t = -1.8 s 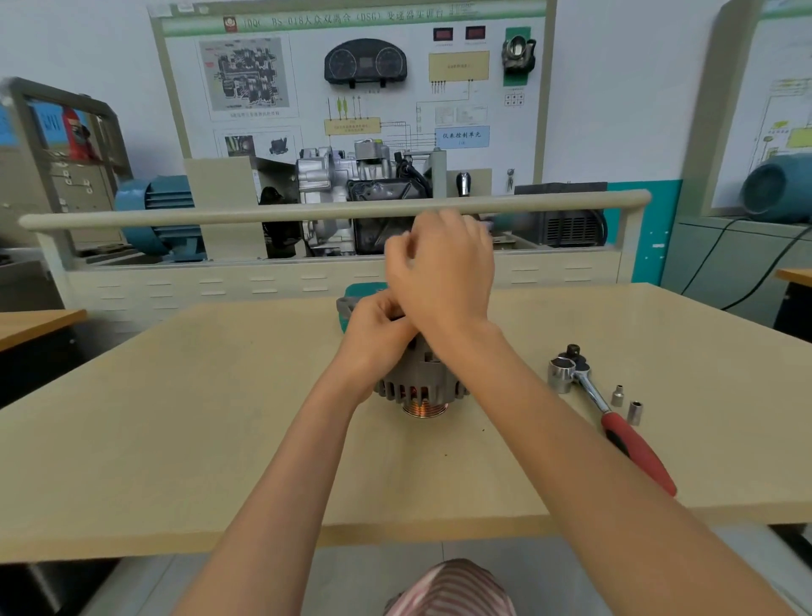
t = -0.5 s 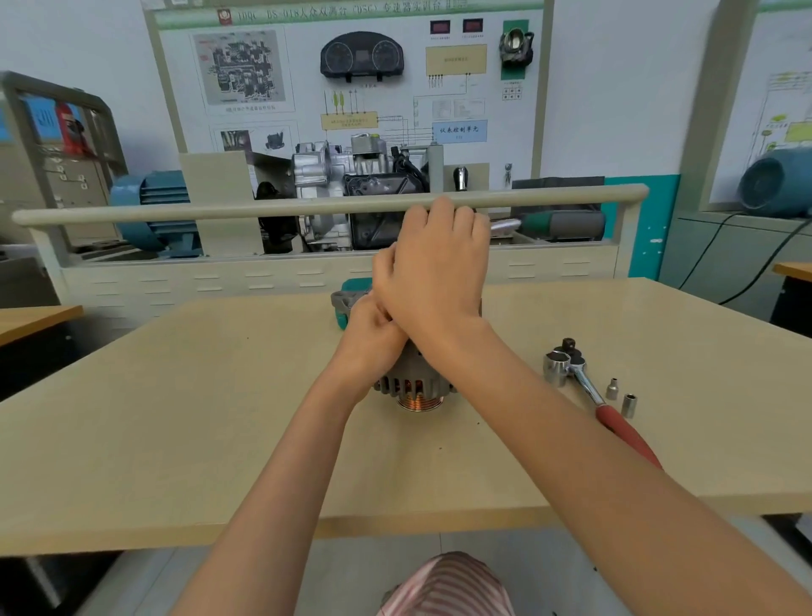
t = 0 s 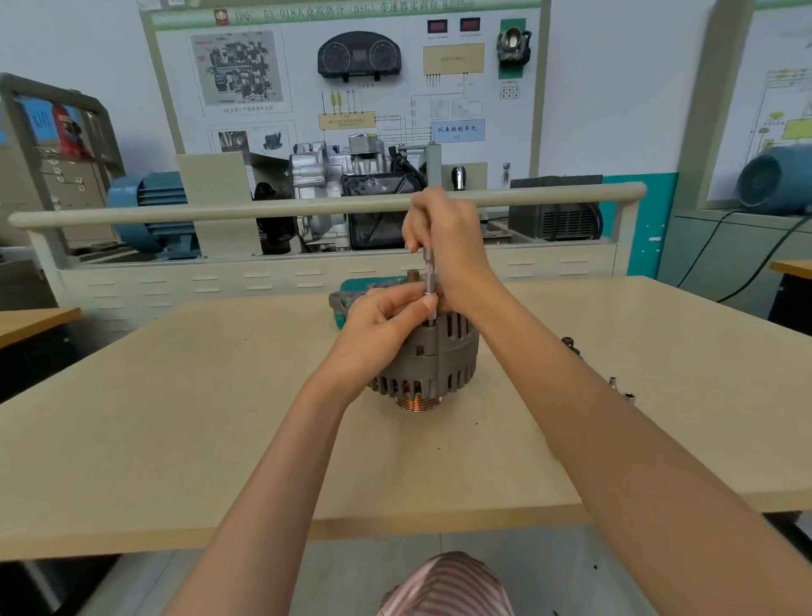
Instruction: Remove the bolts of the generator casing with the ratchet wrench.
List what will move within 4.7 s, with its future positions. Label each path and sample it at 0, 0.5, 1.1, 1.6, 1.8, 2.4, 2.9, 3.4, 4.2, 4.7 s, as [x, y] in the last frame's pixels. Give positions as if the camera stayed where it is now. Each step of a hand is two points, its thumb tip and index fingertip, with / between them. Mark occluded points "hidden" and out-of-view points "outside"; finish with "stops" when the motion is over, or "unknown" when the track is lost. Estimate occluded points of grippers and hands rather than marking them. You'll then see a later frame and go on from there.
small green-handled ratchet wrench with socket: [429, 254] [490, 223] [428, 248] [424, 243] [422, 240] [461, 231] [493, 223] [422, 240] stops
left hand: [434, 295]/[450, 283] [420, 308]/[433, 330] [437, 294]/[458, 284] [434, 299]/[459, 305] [435, 295]/[455, 285] [435, 294]/[461, 294] [404, 316]/[417, 327] [435, 298]/[452, 285] [427, 303]/[450, 311] [438, 294]/[460, 292]
right hand: [413, 196]/[425, 240] [405, 237]/[411, 240] [426, 193]/[423, 237] [411, 209]/[413, 250] [427, 190]/[437, 233] [412, 198]/[414, 247] [400, 230]/[403, 241] [428, 194]/[422, 235] [419, 210]/[402, 249] [426, 189]/[430, 236]

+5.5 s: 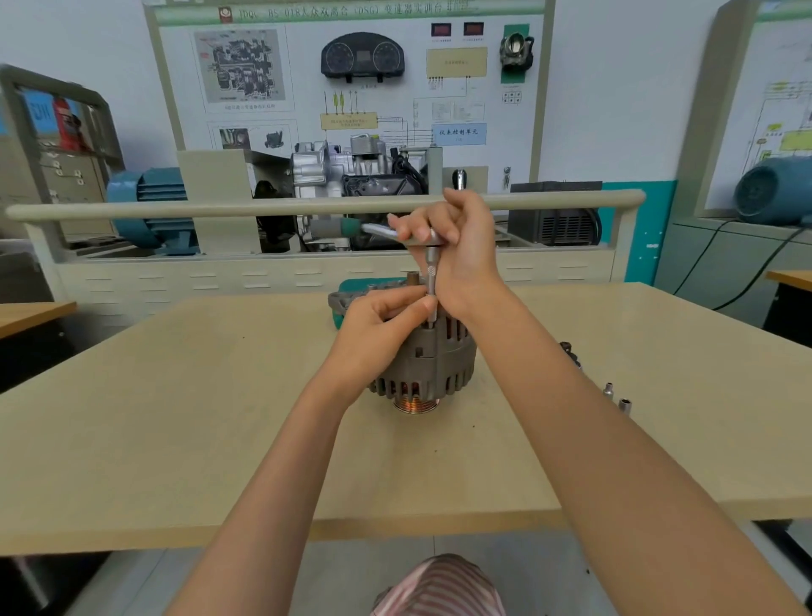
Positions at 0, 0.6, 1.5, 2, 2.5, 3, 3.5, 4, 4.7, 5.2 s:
small green-handled ratchet wrench with socket: [414, 239] [411, 240] [408, 242] [492, 232] [418, 244] [409, 218] [428, 259] [488, 226] [484, 223] [421, 247]
left hand: [434, 299]/[452, 286] [434, 300]/[457, 303] [435, 301]/[448, 288] [414, 320]/[430, 344] [437, 297]/[450, 286] [423, 311]/[442, 316] [436, 299]/[449, 290] [419, 315]/[427, 326] [421, 313]/[425, 319] [423, 310]/[432, 312]
right hand: [434, 194]/[446, 236] [414, 203]/[415, 247] [431, 192]/[434, 237] [415, 242]/[418, 244] [431, 189]/[432, 238] [425, 208]/[400, 250] [421, 196]/[424, 243] [401, 235]/[402, 252] [403, 226]/[404, 255] [407, 226]/[404, 255]

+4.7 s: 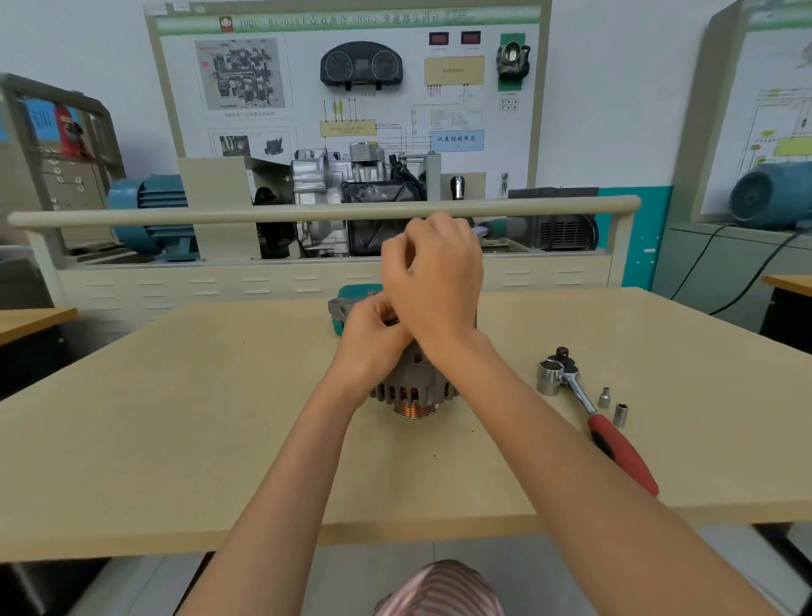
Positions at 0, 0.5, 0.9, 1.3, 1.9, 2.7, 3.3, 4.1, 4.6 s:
small green-handled ratchet wrench with socket: [481, 231] [420, 254] [424, 260] [486, 233] [408, 236] [415, 222] [425, 245] [416, 243] [497, 237]
left hand: [419, 318]/[424, 324] [421, 316]/[431, 318] [436, 306]/[447, 297] [423, 314]/[433, 315] [430, 309]/[439, 308] [430, 311]/[439, 307] [439, 305]/[445, 297] [435, 302]/[442, 294] [430, 310]/[441, 304]
right hand: [402, 234]/[403, 262] [406, 234]/[403, 262] [421, 216]/[411, 257] [409, 237]/[407, 264] [421, 212]/[408, 257] [416, 228]/[406, 261] [438, 208]/[430, 245] [412, 202]/[408, 249] [415, 207]/[413, 238]

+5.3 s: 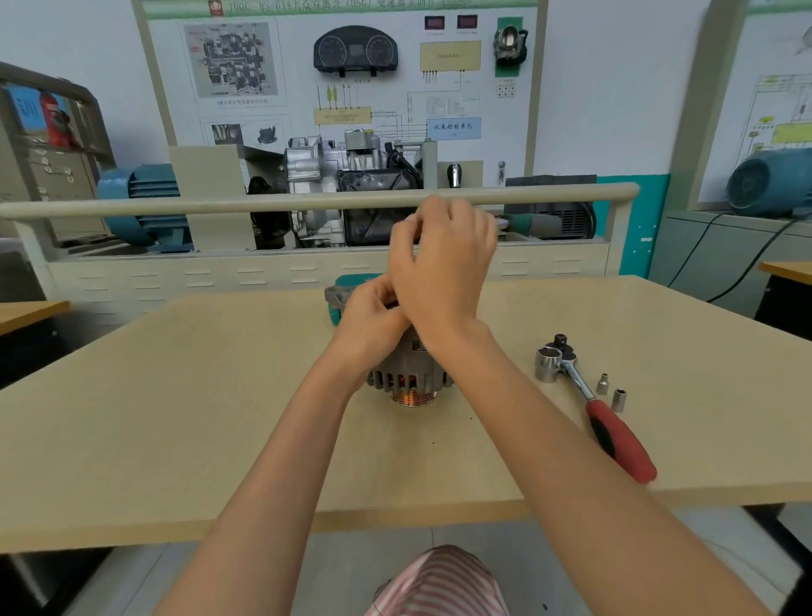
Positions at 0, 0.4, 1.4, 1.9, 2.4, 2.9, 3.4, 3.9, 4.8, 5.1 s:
small green-handled ratchet wrench with socket: [499, 224] [428, 232] [481, 214] [419, 238] [465, 213] [427, 234] [430, 233] [482, 217] [411, 228] [418, 237]
left hand: [419, 302]/[429, 298] [432, 289]/[441, 286] [415, 303]/[425, 302] [433, 292]/[440, 286] [415, 303]/[429, 303] [420, 302]/[430, 296] [431, 290]/[438, 281] [418, 304]/[432, 302] [429, 290]/[444, 277] [421, 302]/[431, 300]
right hand: [417, 214]/[416, 232] [427, 186]/[411, 232] [406, 216]/[403, 238] [421, 189]/[417, 233] [401, 208]/[396, 244] [413, 214]/[399, 242] [428, 192]/[417, 233] [411, 208]/[408, 243] [414, 199]/[422, 234] [407, 220]/[401, 242]

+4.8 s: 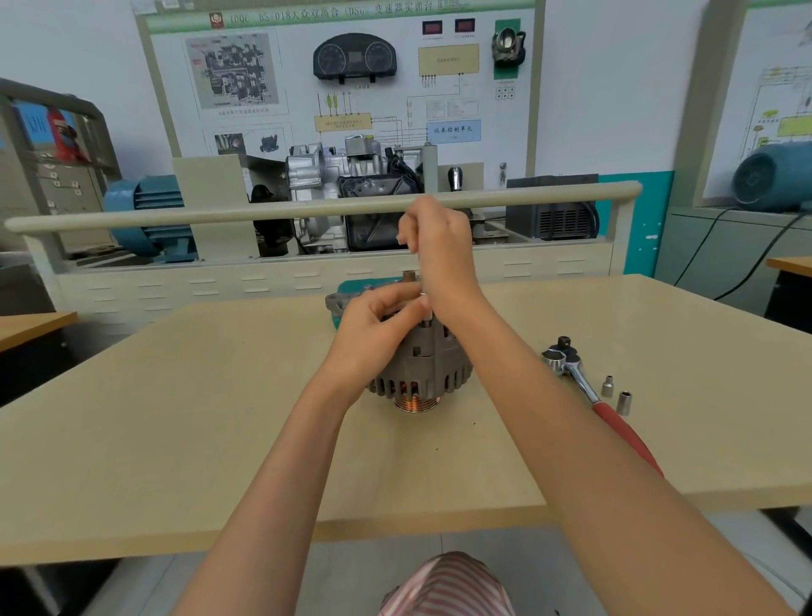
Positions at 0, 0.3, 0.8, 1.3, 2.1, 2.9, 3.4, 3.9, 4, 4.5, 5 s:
small green-handled ratchet wrench with socket: [409, 235] [416, 243] [426, 240] [459, 215] hidden [418, 240] [471, 218] [453, 214] [481, 221] [447, 233] [414, 244]
left hand: [428, 296]/[443, 283] [421, 308]/[430, 307] [431, 296]/[437, 289] [426, 304]/[438, 300] [428, 298]/[437, 289] [433, 295]/[441, 288] [414, 306]/[423, 306] [422, 305]/[432, 300] [418, 305]/[427, 301] [425, 301]/[433, 298] [428, 296]/[437, 288]
right hand: [411, 206]/[419, 242] [404, 227]/[399, 250] [415, 202]/[409, 241] [404, 209]/[407, 254] [403, 203]/[414, 243] [402, 209]/[405, 248] [388, 226]/[391, 249] [404, 223]/[392, 250] [401, 228]/[402, 242] [406, 217]/[392, 251] [402, 210]/[404, 244]

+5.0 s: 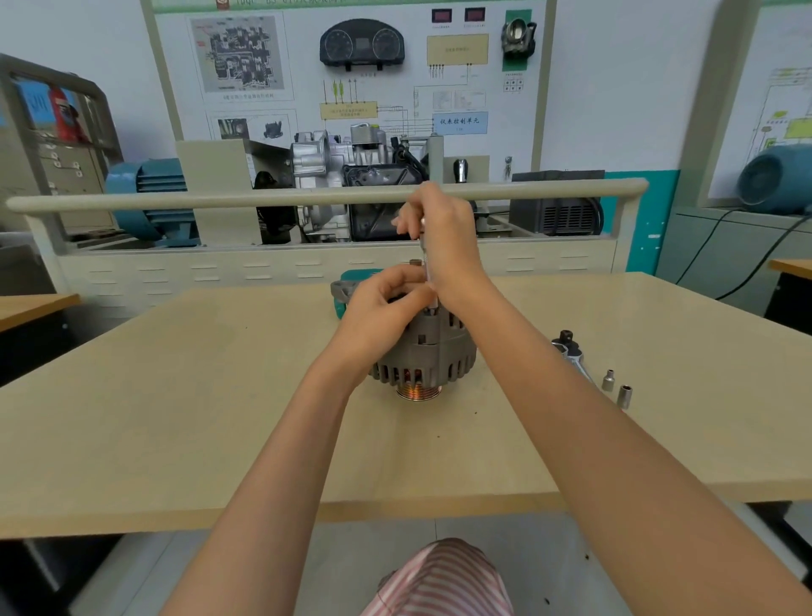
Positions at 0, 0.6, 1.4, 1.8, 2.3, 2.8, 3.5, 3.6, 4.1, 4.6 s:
small green-handled ratchet wrench with socket: [422, 231] [424, 233] [427, 235] [498, 214] [408, 207] [427, 234] [433, 247] [440, 229] [465, 218] [490, 207]
left hand: [435, 284]/[444, 276] [433, 287]/[444, 283] [437, 282]/[448, 274] [422, 294]/[430, 298] [436, 286]/[445, 284] [441, 284]/[445, 278] [439, 283]/[444, 275] [443, 282]/[445, 277] [435, 288]/[444, 281] [420, 295]/[427, 294]
right hand: [412, 197]/[414, 230] [405, 198]/[406, 238] [418, 185]/[422, 227] [409, 220]/[417, 227] [423, 194]/[412, 234] [430, 181]/[426, 233] [412, 215]/[406, 231] [442, 207]/[432, 218] [404, 196]/[414, 233] [403, 218]/[407, 233]

